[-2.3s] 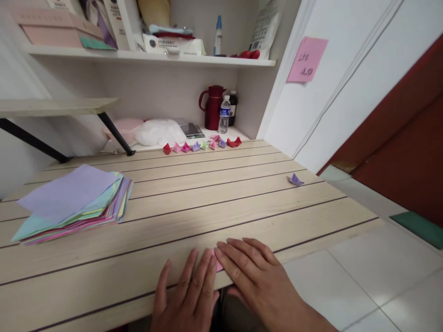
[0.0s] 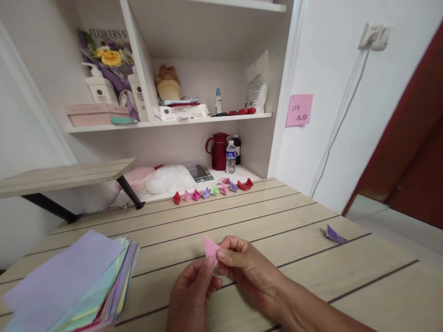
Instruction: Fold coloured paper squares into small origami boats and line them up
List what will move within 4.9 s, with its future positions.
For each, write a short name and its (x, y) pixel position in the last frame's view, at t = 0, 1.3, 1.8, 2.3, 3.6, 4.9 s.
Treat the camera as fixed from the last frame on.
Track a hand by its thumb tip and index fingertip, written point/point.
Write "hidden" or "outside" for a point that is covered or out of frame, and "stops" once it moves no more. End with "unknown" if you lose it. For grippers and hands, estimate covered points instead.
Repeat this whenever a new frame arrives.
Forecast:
folded pink origami paper: (211, 249) (221, 262) (221, 260) (216, 261) (209, 253) (219, 255)
left hand: (218, 262)/(215, 266) (224, 262)/(216, 251) (221, 259)/(217, 248) (221, 257)/(218, 251) (207, 259)/(205, 258) (217, 251)/(221, 245)
right hand: (216, 255)/(224, 259) (218, 252)/(215, 258) (219, 251)/(215, 257) (217, 248)/(222, 263) (218, 262)/(211, 253) (229, 254)/(216, 256)

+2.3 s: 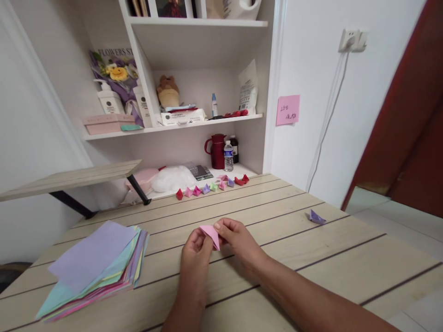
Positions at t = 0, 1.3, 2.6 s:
left hand: (216, 231)/(214, 229) (205, 234)/(204, 235) (211, 225)/(216, 224)
right hand: (212, 223)/(217, 237) (213, 234)/(207, 228) (222, 229)/(211, 230)

